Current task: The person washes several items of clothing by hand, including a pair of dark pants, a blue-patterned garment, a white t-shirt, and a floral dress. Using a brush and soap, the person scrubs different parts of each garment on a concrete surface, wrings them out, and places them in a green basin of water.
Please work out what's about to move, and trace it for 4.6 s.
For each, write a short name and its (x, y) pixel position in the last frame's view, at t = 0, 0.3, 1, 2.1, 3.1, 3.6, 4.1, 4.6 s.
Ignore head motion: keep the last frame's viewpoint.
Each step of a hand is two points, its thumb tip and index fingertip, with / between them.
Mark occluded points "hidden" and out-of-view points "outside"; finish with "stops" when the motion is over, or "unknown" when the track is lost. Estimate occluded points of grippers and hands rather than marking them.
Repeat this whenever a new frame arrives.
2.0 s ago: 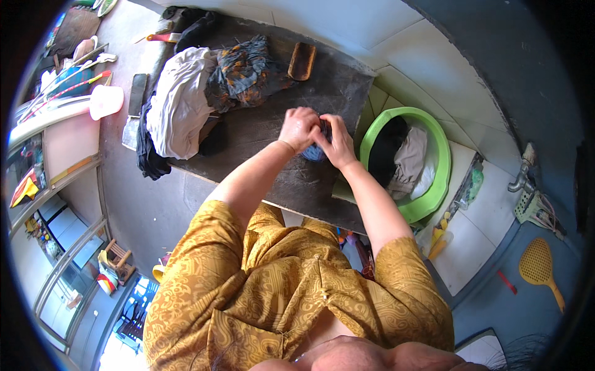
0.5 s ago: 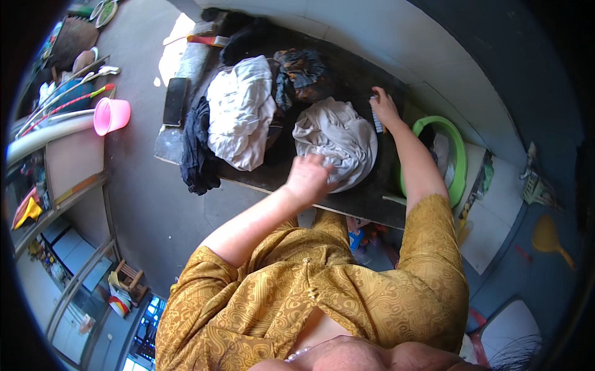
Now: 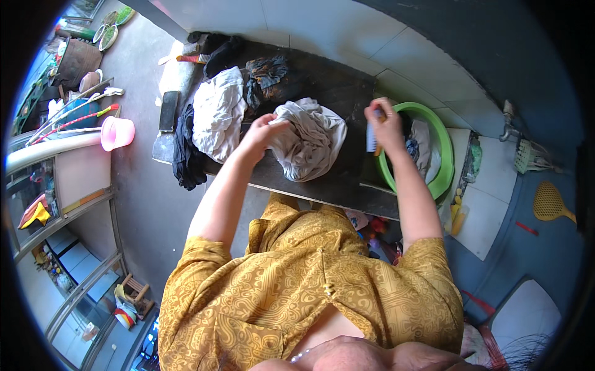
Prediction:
white t-shirt with cartoon print: (310, 139) (343, 140) (320, 138) (318, 101) (291, 126) (283, 128) (287, 126) (293, 125)
wooden scrub brush: (375, 133) (380, 118) (415, 155) (518, 106) (341, 135) (332, 151) (333, 163) (363, 109)
left hand: (289, 123)/(287, 121) (361, 130)/(350, 115) (213, 72)/(221, 50) (152, 76)/(174, 67) (316, 208)/(326, 193) (314, 210)/(323, 197) (318, 209)/(324, 198) (329, 199)/(339, 189)
right hand: (366, 110)/(370, 109) (355, 116)/(342, 84) (403, 155)/(405, 144) (487, 35)/(497, 31) (332, 139)/(335, 122) (323, 156)/(318, 144) (324, 166)/(317, 154) (350, 98)/(352, 90)

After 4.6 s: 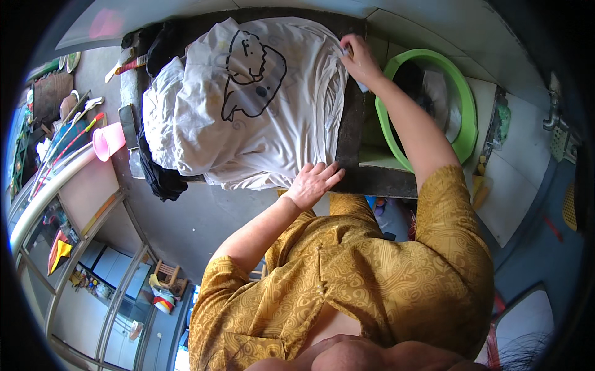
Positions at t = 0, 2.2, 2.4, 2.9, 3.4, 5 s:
white t-shirt with cartoon print: (265, 104) (258, 107) (261, 106) (251, 110) (64, 288) (313, 106)
wooden scrub brush: (355, 67) (300, 93) (307, 123) (332, 89) hidden (279, 114)
left hand: (326, 184)/(336, 171) (298, 206)/(305, 181) (298, 206)/(305, 183) (306, 174)/(305, 166) unknown
right hand: (336, 52)/(338, 42) (293, 103)/(291, 79) (301, 125)/(288, 115) (330, 91)/(315, 57) unknown

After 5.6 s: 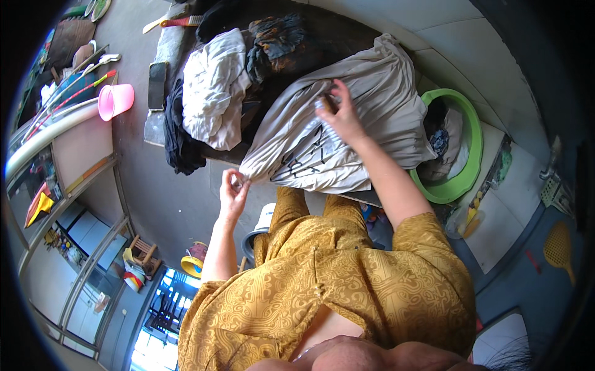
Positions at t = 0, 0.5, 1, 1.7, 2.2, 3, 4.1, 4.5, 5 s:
white t-shirt with cartoon print: (344, 125) (359, 117) (361, 116) (358, 118) (357, 115) (356, 117) (354, 123) (357, 122) (366, 119)
wooden scrub brush: (328, 106) (336, 138) (333, 123) (393, 135) (348, 133) (356, 126) (386, 127) (391, 130) (348, 134)
left hand: (250, 182)/(242, 176) (271, 188)/(275, 187) (263, 190)/(266, 190) (338, 142)/(346, 132) (282, 141)/(282, 141) (324, 147)/(317, 139) (308, 143)/(310, 134) (330, 166)/(333, 162) (319, 179)/(331, 165)
right hand: (321, 106)/(336, 83) (318, 144)/(323, 124) (315, 125)/(321, 106) (386, 116)/(389, 109) (337, 141)/(338, 126) (343, 127)/(352, 123) (364, 125)/(360, 118) (378, 129)/(376, 126) (339, 134)/(348, 115)

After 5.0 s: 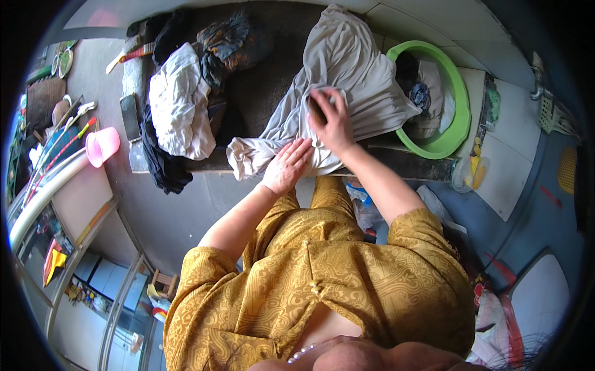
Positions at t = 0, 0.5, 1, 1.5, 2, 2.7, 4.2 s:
white t-shirt with cartoon print: (335, 93) (327, 94) (329, 91) (325, 103) (313, 100) (308, 97) (318, 93)
wooden scrub brush: (318, 111) (323, 104) (314, 127) (359, 91) (378, 93) (343, 85) (350, 139)
left hand: (304, 165)/(312, 148) (305, 166)/(310, 148) (306, 166)/(311, 149) (280, 96)/(281, 95) (287, 174)/(271, 157) (294, 177)/(283, 156) (318, 162)/(321, 148)
right hand: (309, 113)/(312, 92) (310, 105)/(312, 86) (305, 132)/(299, 116) (348, 75)/(353, 64) (367, 87)/(370, 86) (331, 78)/(336, 62) (347, 145)/(341, 140)

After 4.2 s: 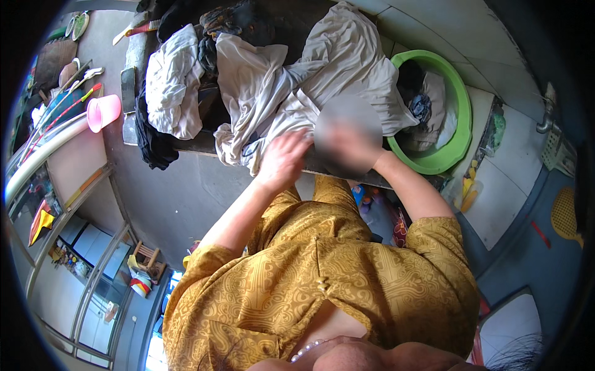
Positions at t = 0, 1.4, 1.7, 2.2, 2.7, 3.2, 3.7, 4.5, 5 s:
white t-shirt with cartoon print: (311, 88) (307, 95) (292, 88) (307, 100) (285, 107) (280, 105) (277, 105) (263, 97) (170, 90)
wooden scrub brush: (339, 139) (278, 60) (315, 44) (366, 56) (303, 75) (306, 78) (290, 116) (327, 18) (356, 24)
left hand: (300, 157)/(306, 144) (316, 154)/(318, 136) (310, 131)/(304, 129) (249, 141)/(226, 133) (182, 169)/(182, 179) (193, 175)/(195, 169) (142, 173)/(148, 162) (161, 180)/(156, 169) (49, 209)/(44, 154)
right hand: (335, 144)/(329, 138) (272, 66)/(267, 53) (305, 47)/(306, 31) (354, 50)/(364, 38) (286, 75)/(294, 50) (309, 53)/(312, 47) (274, 120)/(277, 97) (320, 17)/(318, 4) (341, 5)/outside

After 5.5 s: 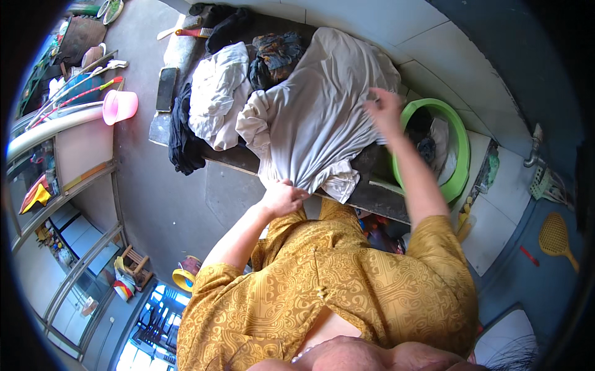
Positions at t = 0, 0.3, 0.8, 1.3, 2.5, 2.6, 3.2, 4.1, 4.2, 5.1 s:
white t-shirt with cartoon print: (316, 111) (321, 124) (331, 119) (333, 129) (324, 114) (320, 109) (305, 133) (306, 124) (307, 129) (313, 119)
wooden scrub brush: (377, 105) (361, 86) (381, 90) (378, 66) (375, 85) (373, 89) (344, 84) (350, 147) (338, 68) (345, 43)
left hand: (298, 204)/(307, 192) (292, 203)/(296, 194) (286, 168)/(280, 160) (263, 189)/(260, 187) (274, 142)/(280, 134) (286, 132)/(297, 114) (332, 199)/(333, 197) (334, 201)/(338, 195) (336, 200)/(340, 194) (260, 140)/(269, 116)
right hand: (369, 105)/(375, 91) (344, 89)/(348, 76) (368, 90)/(372, 83) (355, 66)/(354, 59) (365, 69)/(372, 59) (364, 79)/(370, 66) (333, 98)/(329, 90) (343, 147)/(333, 144) (334, 95)/(327, 88) (312, 131)/(307, 114)

